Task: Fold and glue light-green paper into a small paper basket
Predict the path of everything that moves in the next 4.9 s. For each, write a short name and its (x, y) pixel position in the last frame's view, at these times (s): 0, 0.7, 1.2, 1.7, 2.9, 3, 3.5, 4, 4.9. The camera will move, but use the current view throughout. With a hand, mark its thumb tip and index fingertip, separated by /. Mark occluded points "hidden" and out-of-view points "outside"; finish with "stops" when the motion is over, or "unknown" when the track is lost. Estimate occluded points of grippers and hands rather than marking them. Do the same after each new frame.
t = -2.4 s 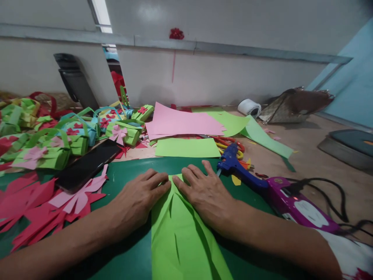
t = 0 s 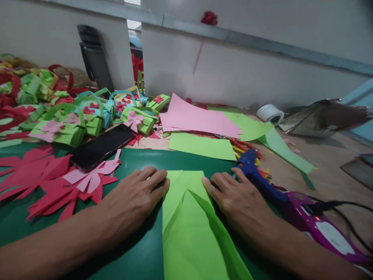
folded light-green paper sheet: (195, 226) (194, 229) (195, 236) (190, 240) (192, 251) (198, 252) (201, 255) (204, 254) (203, 253)
left hand: (156, 193)/(168, 190) (161, 180)/(183, 177) (159, 182)/(175, 187) (172, 181)/(171, 173) (191, 186)/(183, 189) (193, 187)/(185, 190) (195, 189)/(191, 185) (195, 195)/(197, 187) (193, 201)/(196, 188)
right hand: (218, 189)/(203, 181) (204, 183)/(187, 175) (202, 185)/(186, 177) (202, 183)/(202, 178) (212, 174)/(207, 166) (208, 179)/(203, 177) (208, 194)/(202, 198) unknown

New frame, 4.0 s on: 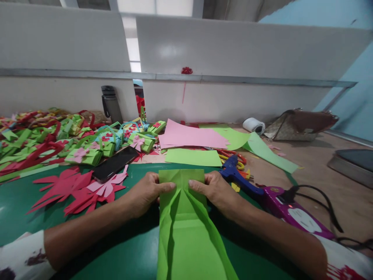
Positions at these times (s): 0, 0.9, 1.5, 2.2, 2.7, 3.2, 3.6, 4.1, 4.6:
folded light-green paper sheet: (189, 231) (188, 230) (185, 230) (187, 233) (191, 226) (201, 230) (199, 230) (192, 235) (193, 239)
left hand: (180, 186)/(184, 184) (180, 192)/(184, 186) (178, 188)/(184, 185) (174, 198)/(183, 187) (180, 193)/(181, 193) (190, 193)/(190, 178) (182, 200)/(184, 187) (183, 200)/(185, 192) (186, 201)/(187, 194)

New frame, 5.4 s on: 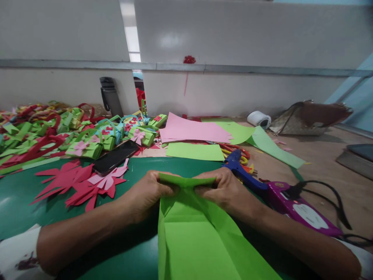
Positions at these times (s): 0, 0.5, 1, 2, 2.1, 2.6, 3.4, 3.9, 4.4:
folded light-green paper sheet: (194, 235) (191, 239) (190, 246) (186, 250) (186, 250) (186, 251) (186, 253) (189, 259) (191, 257)
left hand: (180, 198)/(188, 190) (184, 200)/(181, 192) (186, 202)/(184, 198) (172, 200)/(184, 186) (169, 200)/(185, 186) (165, 198)/(183, 189) (194, 196)/(175, 205) (194, 198)/(177, 206) (195, 199)/(179, 205)
right hand: (200, 193)/(198, 201) (202, 198)/(196, 198) (214, 231)/(194, 202) (191, 202)/(191, 200) (191, 203)/(194, 202) (192, 204)/(196, 202) (198, 205)/(201, 202) stops

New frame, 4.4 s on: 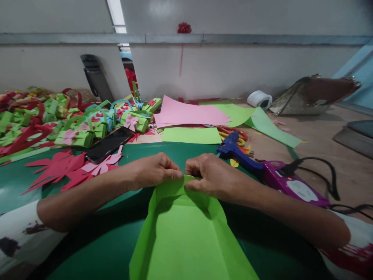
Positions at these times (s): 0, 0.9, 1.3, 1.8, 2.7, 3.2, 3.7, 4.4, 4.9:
folded light-green paper sheet: (186, 232) (183, 232) (182, 229) (185, 221) (182, 228) (178, 228) (177, 229) (172, 230) (165, 229)
left hand: (190, 181)/(174, 187) (191, 174)/(178, 182) (190, 176)/(178, 187) (181, 193)/(189, 165) (187, 175)/(181, 183) (184, 176)/(178, 183) (183, 175)/(180, 182) (181, 178)/(179, 184) (182, 177)/(174, 185)
right hand: (192, 185)/(195, 183) (185, 185)/(191, 183) (187, 182)/(191, 183) (193, 174)/(194, 175) (187, 178)/(191, 181) (188, 175)/(195, 182) (190, 174)/(196, 180) (188, 178)/(194, 183) (190, 180)/(196, 184)

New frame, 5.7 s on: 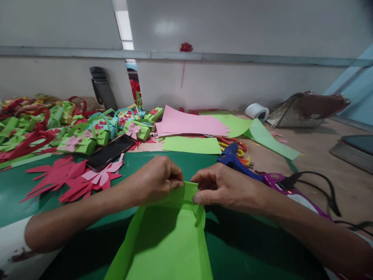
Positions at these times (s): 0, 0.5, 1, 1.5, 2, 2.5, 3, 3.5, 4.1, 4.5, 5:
folded light-green paper sheet: (166, 235) (178, 234) (196, 233) (199, 242) (194, 224) (200, 227) (207, 232) (207, 236) (205, 239) (198, 243) (191, 248)
left hand: (180, 184)/(179, 193) (181, 183)/(178, 191) (180, 188)/(178, 195) (185, 190)/(189, 184) (174, 195)/(182, 171) (176, 190)/(178, 197) (174, 193)/(178, 201) (171, 197)/(175, 204) (171, 197)/(180, 203) (168, 193)/(183, 197) (173, 194)/(171, 203)
right hand: (194, 201)/(189, 192) (207, 194)/(209, 203) (208, 188)/(213, 198) (193, 194)/(203, 197) (201, 175)/(211, 184) (201, 182)/(212, 189) (195, 186)/(209, 188) (192, 192)/(207, 193) (188, 191)/(206, 198) (189, 191)/(208, 194) (192, 196)/(203, 204)

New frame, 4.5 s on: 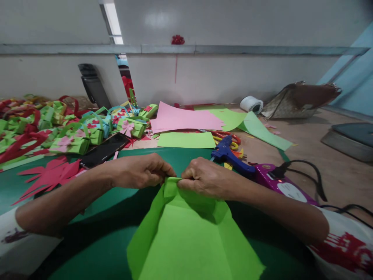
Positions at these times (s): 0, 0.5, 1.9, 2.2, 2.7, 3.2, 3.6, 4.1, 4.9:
folded light-green paper sheet: (190, 232) (184, 238) (170, 228) (169, 225) (189, 224) (181, 229) (186, 231) (188, 231) (167, 231)
left hand: (161, 186)/(176, 190) (167, 187)/(164, 197) (168, 182)/(162, 187) (168, 182)/(161, 187) (174, 183)/(173, 187) (180, 178)/(177, 181) (172, 182)/(167, 185) (162, 183)/(159, 186) (178, 182)/(172, 187)
right hand: (182, 184)/(200, 185) (185, 188)/(195, 196) (197, 181)/(206, 182) (197, 178)/(207, 180) (191, 178)/(199, 179) (186, 178)/(196, 180) (190, 180)/(201, 178) (191, 182)/(203, 182) (193, 182)/(201, 179)

